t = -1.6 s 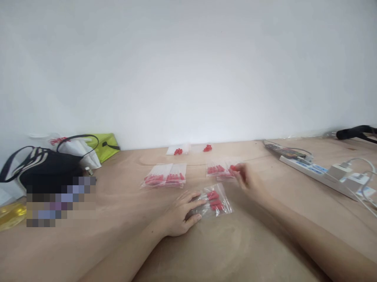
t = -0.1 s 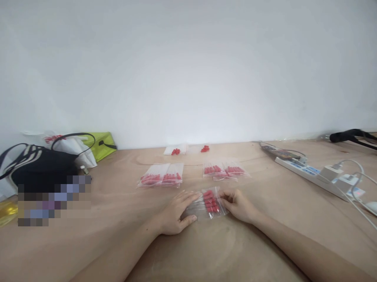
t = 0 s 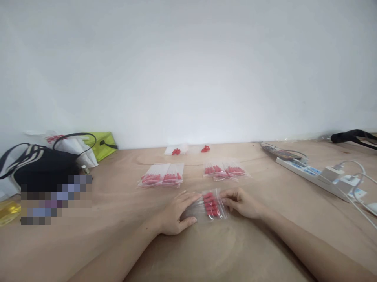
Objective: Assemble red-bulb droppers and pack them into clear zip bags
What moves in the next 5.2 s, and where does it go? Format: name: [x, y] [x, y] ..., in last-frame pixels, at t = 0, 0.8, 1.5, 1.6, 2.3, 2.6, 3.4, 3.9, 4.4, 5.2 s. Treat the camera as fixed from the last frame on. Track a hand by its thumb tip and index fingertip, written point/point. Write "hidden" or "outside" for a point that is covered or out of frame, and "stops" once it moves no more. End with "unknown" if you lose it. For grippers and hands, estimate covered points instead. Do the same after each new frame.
clear zip bag of droppers: [207, 205] [197, 186] [197, 185] [197, 184] [196, 184] [196, 183] [197, 182] [200, 182] [197, 186] [184, 171]
clear zip bag of droppers: [174, 175] [174, 175] [174, 175] [174, 175] [174, 175] [174, 175] [174, 175] [174, 175] [174, 175] [165, 171]
left hand: [194, 221]/[204, 198] [192, 201]/[197, 196] [199, 196]/[201, 196] [199, 195]/[200, 196] [203, 195]/[202, 195] [203, 195]/[202, 196] [197, 192]/[198, 193] [193, 190]/[194, 190] [194, 197]/[196, 194] [182, 179]/[187, 174]
right hand: [221, 202]/[218, 205] [208, 199]/[204, 195] [211, 192]/[208, 195] [211, 191]/[208, 195] [210, 193]/[209, 195] [208, 193]/[209, 196] [207, 191]/[206, 192] [209, 190]/[209, 193] [208, 194]/[207, 193] [219, 174]/[216, 176]

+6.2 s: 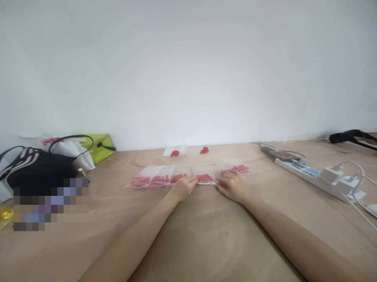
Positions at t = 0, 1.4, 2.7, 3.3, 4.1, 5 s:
clear zip bag of droppers: [180, 174] [180, 174] [172, 173] [176, 175] stops
clear zip bag of droppers: [204, 175] [202, 175] [189, 174] stops
clear zip bag of droppers: [226, 170] [226, 170] [219, 175] [216, 176] [213, 175] [212, 174]
left hand: [196, 181]/[198, 184] [195, 183]/[196, 187] [179, 185]/[183, 182] [211, 181]/[210, 184] [206, 182]/[207, 185] [206, 180]/[206, 184]
right hand: [217, 184]/[216, 182] [206, 182]/[209, 186] [217, 189]/[211, 179] [221, 188]/[218, 179] [227, 182]/[224, 183] [209, 182]/[209, 182]

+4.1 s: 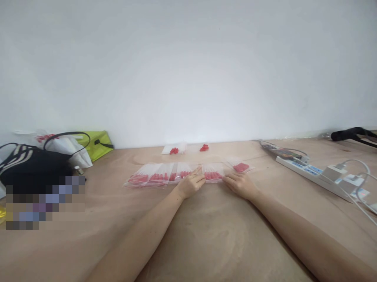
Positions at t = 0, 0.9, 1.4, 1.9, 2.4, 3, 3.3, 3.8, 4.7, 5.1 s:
clear zip bag of droppers: [213, 173] [211, 172] [211, 173] [213, 172] [210, 173] [201, 169] stops
clear zip bag of droppers: [240, 166] [240, 166] [240, 166] [240, 166] [238, 166] [221, 190] [216, 192] [218, 188] stops
left hand: [206, 180]/[206, 183] [205, 179]/[205, 182] [206, 180]/[206, 183] [205, 180]/[205, 183] [215, 186]/[216, 174] [203, 180]/[207, 172] [207, 209]/[211, 194] [210, 196]/[213, 195] [210, 196]/[212, 197] [209, 197]/[211, 201]
right hand: [227, 180]/[223, 181] [209, 180]/[209, 181] [213, 180]/[215, 183] [228, 178]/[228, 181] [233, 169]/[232, 164] [219, 212]/[215, 188] [224, 204]/[216, 192] [229, 197]/[222, 188] [213, 195]/[212, 195] [223, 193]/[222, 197]

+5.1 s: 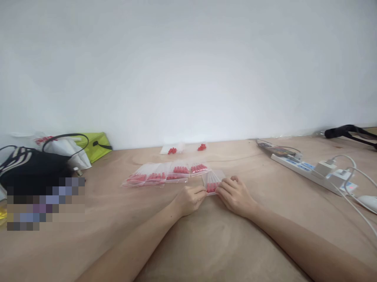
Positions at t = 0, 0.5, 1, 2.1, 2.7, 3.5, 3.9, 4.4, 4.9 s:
clear zip bag of droppers: [176, 176] [176, 176] [175, 176] [181, 174] [198, 170] stops
clear zip bag of droppers: [181, 168] [181, 168] [180, 168] [202, 166] [213, 166] stops
clear zip bag of droppers: [197, 167] [197, 167] [198, 167] [217, 163] [232, 166] stops
clear zip bag of droppers: [214, 184] [215, 185] [214, 188] [249, 168] stops
clear zip bag of droppers: [157, 175] [157, 175] [157, 175] [157, 175] [161, 172] [189, 183] stops
left hand: [205, 195]/[207, 198] [206, 195]/[207, 200] [196, 183]/[200, 171] [193, 181]/[188, 171] [177, 180]/[177, 172] [194, 194]/[195, 185] [184, 194]/[188, 192] [184, 195]/[187, 194] [183, 194]/[186, 196]
right hand: [219, 191]/[218, 194] [230, 190]/[234, 194] [220, 203]/[218, 186] [203, 177]/[201, 166] [210, 176]/[213, 167] [201, 191]/[198, 187] [206, 187]/[204, 190] [208, 188]/[208, 191] [197, 190]/[198, 193]

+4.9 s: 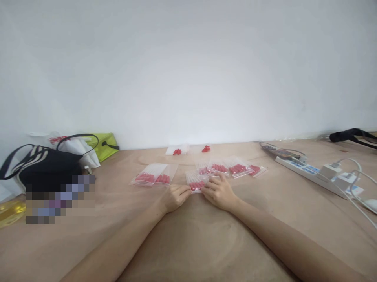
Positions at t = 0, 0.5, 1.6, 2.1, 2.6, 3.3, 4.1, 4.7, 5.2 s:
clear zip bag of droppers: [204, 169] [204, 169] [204, 169] [204, 169] [204, 169] [209, 175] [207, 179] stops
clear zip bag of droppers: [197, 183] [196, 182] [188, 171] stops
left hand: [191, 193]/[193, 194] [188, 193]/[193, 195] [190, 178]/[195, 175] [160, 186]/[166, 177] [141, 182]/[144, 178] [206, 181]/[208, 183] [197, 189]/[202, 188] [199, 188]/[201, 190] [198, 189]/[200, 191]
right hand: [203, 190]/[204, 192] [197, 192]/[198, 196] [211, 190]/[217, 193] [224, 192]/[225, 193] [226, 190]/[227, 192] [223, 188]/[219, 179] [221, 187]/[220, 190] [221, 186]/[223, 190] [202, 188]/[204, 191]

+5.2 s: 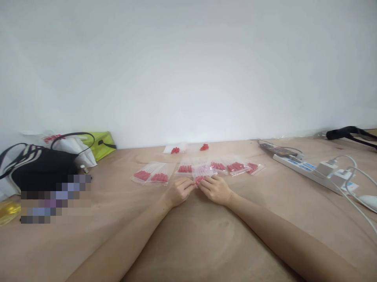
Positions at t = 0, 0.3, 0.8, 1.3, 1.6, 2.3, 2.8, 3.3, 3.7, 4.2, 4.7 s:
clear zip bag of droppers: [203, 175] [203, 176] [204, 177] [196, 183] [191, 162] [195, 166] stops
clear zip bag of droppers: [161, 174] [161, 174] [161, 174] [161, 174] [161, 174] [162, 185] [204, 195] [203, 191] [204, 191] [204, 190] [201, 188]
left hand: [195, 187]/[197, 189] [195, 187]/[197, 189] [193, 188]/[196, 191] [193, 182]/[186, 174] [188, 163]/[185, 160] [162, 202]/[166, 188] [206, 208]/[212, 193] [195, 205]/[201, 203] [195, 203]/[197, 206] [194, 199]/[198, 201] [200, 197]/[206, 200]
right hand: [200, 187]/[202, 189] [202, 188]/[204, 190] [218, 183]/[219, 186] [209, 195]/[217, 193] [215, 190]/[218, 191] [216, 189]/[218, 189] [217, 208]/[213, 192] [216, 199]/[215, 201] [218, 198]/[219, 202] [218, 196]/[221, 202] [209, 196]/[208, 198]

